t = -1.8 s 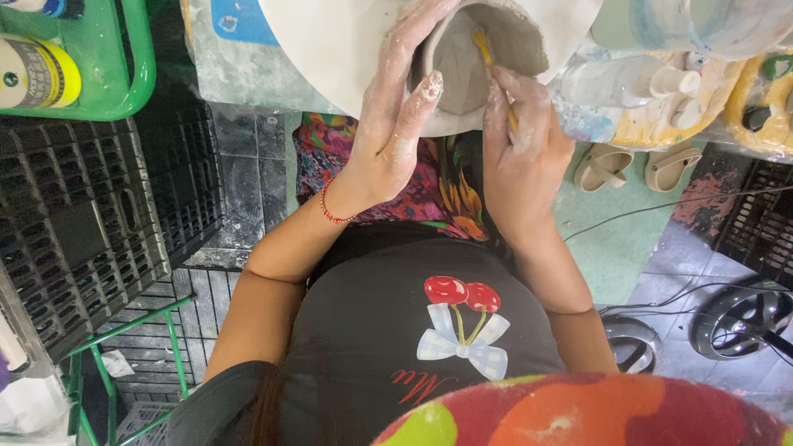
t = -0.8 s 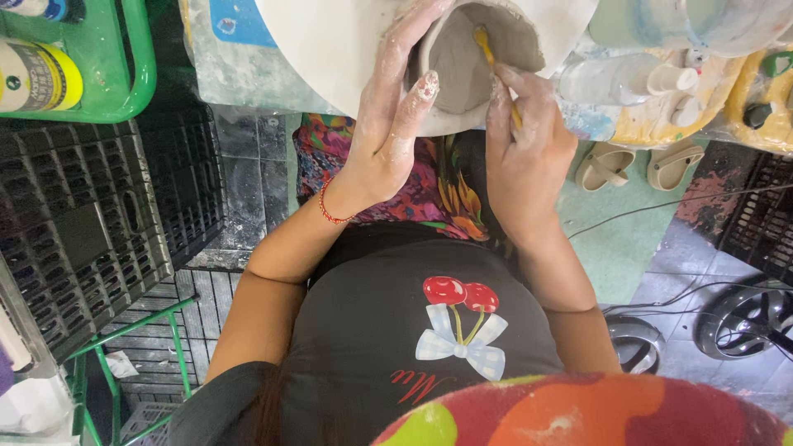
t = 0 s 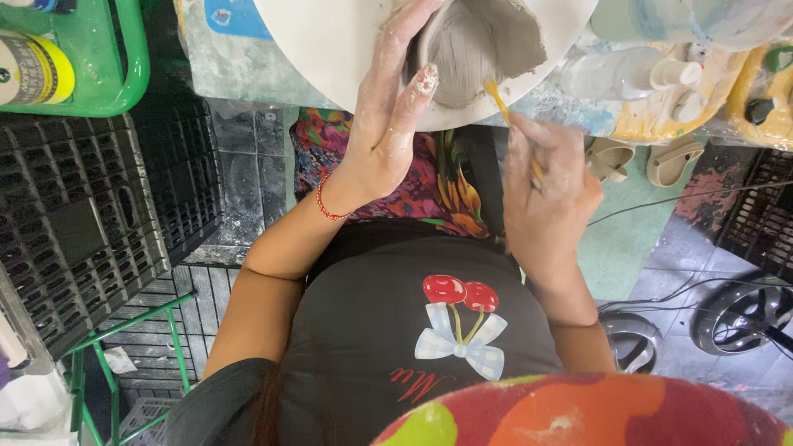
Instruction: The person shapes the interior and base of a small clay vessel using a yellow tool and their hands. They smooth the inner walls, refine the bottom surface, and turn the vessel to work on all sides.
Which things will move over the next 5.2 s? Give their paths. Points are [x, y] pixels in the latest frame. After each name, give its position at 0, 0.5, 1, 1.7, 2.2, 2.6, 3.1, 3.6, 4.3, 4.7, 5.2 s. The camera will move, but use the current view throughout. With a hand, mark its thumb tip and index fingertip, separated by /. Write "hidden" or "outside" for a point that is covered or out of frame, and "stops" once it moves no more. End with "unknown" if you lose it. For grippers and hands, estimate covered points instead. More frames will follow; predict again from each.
yellow sculpting tool: [514, 129] [470, 97] [502, 113] [482, 134] [484, 73] [492, 144] [463, 91] [491, 111] [479, 91] [484, 132] [474, 97]
right hand: [516, 135]/[521, 119] [469, 112]/[477, 90] [500, 122]/[511, 103] [478, 143]/[493, 130] [485, 87]/[494, 76] [489, 156]/[498, 138] [464, 107]/[472, 85] [490, 119]/[501, 108] [478, 108]/[485, 90] [481, 141]/[492, 128] [473, 108]/[483, 91]

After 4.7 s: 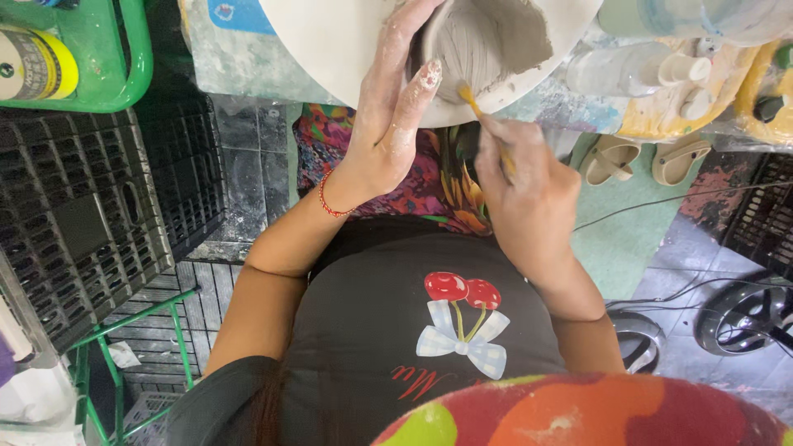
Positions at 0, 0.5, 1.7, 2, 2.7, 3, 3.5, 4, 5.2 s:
yellow sculpting tool: [488, 128] [479, 91] [497, 74] [507, 137] [508, 124] [496, 81] [540, 157] [517, 184] [525, 194]
left hand: [428, 71]/[435, 7] [430, 73]/[436, 9] [429, 75]/[434, 11] [430, 73]/[435, 10] [429, 74]/[436, 10] [429, 74]/[434, 9] [441, 111]/[436, 12] [478, 183]/[486, 143] [463, 181]/[492, 167]
right hand: [485, 137]/[497, 123] [478, 102]/[488, 85] [497, 89]/[507, 75] [503, 146]/[514, 128] [506, 132]/[515, 119] [497, 95]/[505, 82] [565, 144]/[549, 148] [534, 183]/[536, 169] [550, 195]/[551, 189]

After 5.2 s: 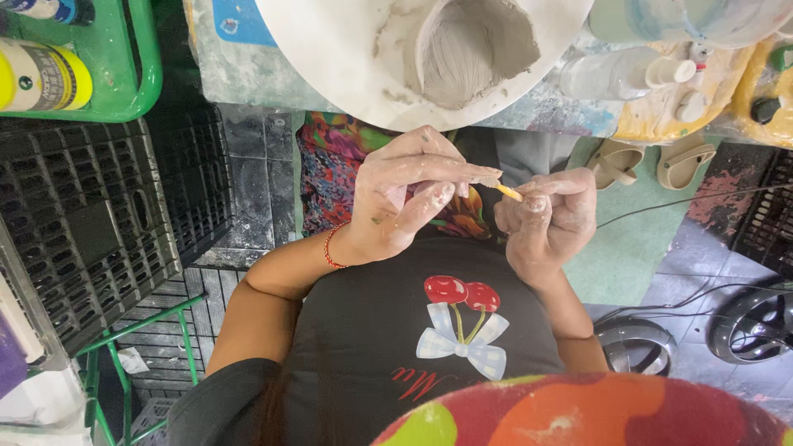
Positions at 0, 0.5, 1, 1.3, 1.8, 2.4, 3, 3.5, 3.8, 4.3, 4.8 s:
yellow sculpting tool: [518, 197] [509, 187] [509, 188] [509, 189] [514, 202] [510, 195] [528, 191] [525, 188] [522, 186] [504, 186] [525, 175]
left hand: [451, 184]/[479, 171] [425, 187]/[489, 171] [418, 194]/[488, 175] [418, 198]/[483, 181] [407, 186]/[484, 170] [413, 194]/[484, 187] [435, 223]/[487, 170] [437, 215]/[487, 164] [446, 218]/[488, 157] [438, 212]/[479, 152] [413, 195]/[488, 156]
right hand: [541, 198]/[543, 192] [521, 195]/[529, 180] [512, 191]/[518, 170] [513, 196]/[521, 173] [524, 206]/[520, 194] [519, 201]/[532, 182] [542, 207]/[541, 190] [535, 205]/[536, 189] [533, 200]/[533, 189] [521, 186]/[519, 189] [540, 197]/[552, 180]

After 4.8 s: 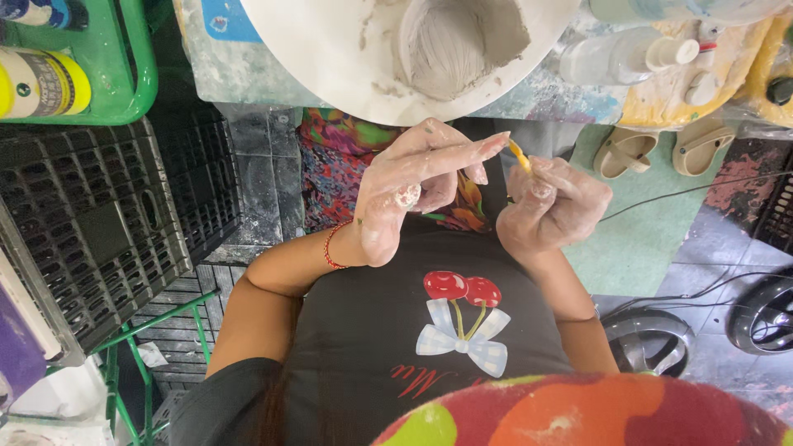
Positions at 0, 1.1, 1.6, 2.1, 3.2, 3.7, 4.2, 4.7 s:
small gray clay vessel: [462, 41] [467, 40] [476, 36] [485, 32] [493, 25] [489, 26] [491, 25] [495, 23]
yellow sculpting tool: [527, 165] [498, 62] [504, 48] [510, 45] [501, 69] [489, 103] [503, 102] [573, 171]
left hand: [401, 188]/[482, 146] [369, 50]/outside [398, 37]/outside [413, 34]/outside [422, 26]/outside [413, 26]/outside [419, 36]/outside [417, 48]/outside
right hand: [542, 188]/[556, 169] [501, 95]/[509, 78] [509, 74]/[517, 56] [515, 64]/[524, 54] [503, 96]/[515, 76] [490, 123]/[502, 113] [507, 115]/[520, 100] [472, 150]/[594, 110]

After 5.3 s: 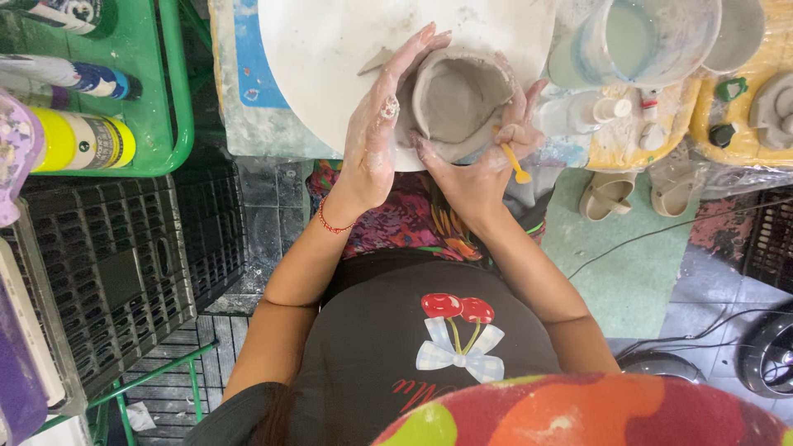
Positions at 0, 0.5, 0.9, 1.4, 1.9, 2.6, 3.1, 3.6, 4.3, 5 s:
small gray clay vessel: [460, 99] [457, 99] [445, 102] [454, 110] [447, 118] [443, 127] [468, 133] [460, 106] [439, 116] [342, 59]
yellow sculpting tool: [511, 155] [530, 152] [566, 143] [538, 142] [560, 118] [527, 119] [548, 102] [554, 75] [558, 74] [472, 38]
left hand: [388, 105]/[421, 43] [408, 91]/[419, 30] [425, 60]/[440, 41] [488, 69]/[478, 2] [485, 74]/[479, 10] [485, 77]/outside [499, 81]/[522, 7] unknown
right hand: [419, 135]/[500, 80] [422, 151]/[509, 81] [467, 154]/[527, 139] [474, 157]/[509, 123] [482, 170]/[521, 134] [480, 161]/[491, 124] [482, 169]/[504, 114] [477, 119]/[499, 82] [481, 128]/[509, 81] [487, 58]/[491, 64]

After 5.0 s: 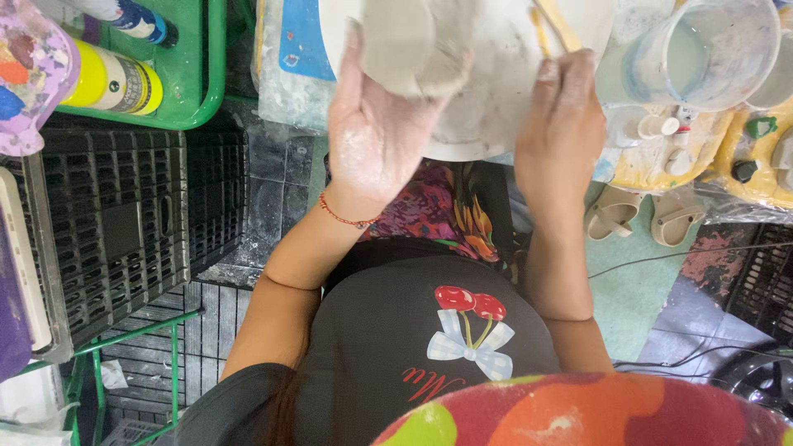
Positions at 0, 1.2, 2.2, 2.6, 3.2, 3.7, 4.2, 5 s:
small gray clay vessel: [415, 43] outside [508, 144] [477, 172] [424, 145] [438, 175] [484, 196] [484, 177]
yellow sculpting tool: [544, 43] [517, 55] [517, 55] [517, 55] [533, 58] [780, 70] [711, 184] [570, 222]
left hand: [351, 40]/[398, 3] [377, 15]/outside [435, 128]/[547, 63] [426, 134]/[494, 91] [373, 153]/[431, 81] [405, 223]/[461, 102] [459, 244]/[521, 136] [475, 236]/[509, 137]
right hand: [557, 65]/[556, 72] [463, 73]/outside [531, 159]/[521, 125] [556, 118]/[553, 79] [536, 75]/[554, 66] [755, 112]/[763, 88] [694, 162]/[712, 151] [559, 212]/[620, 219]

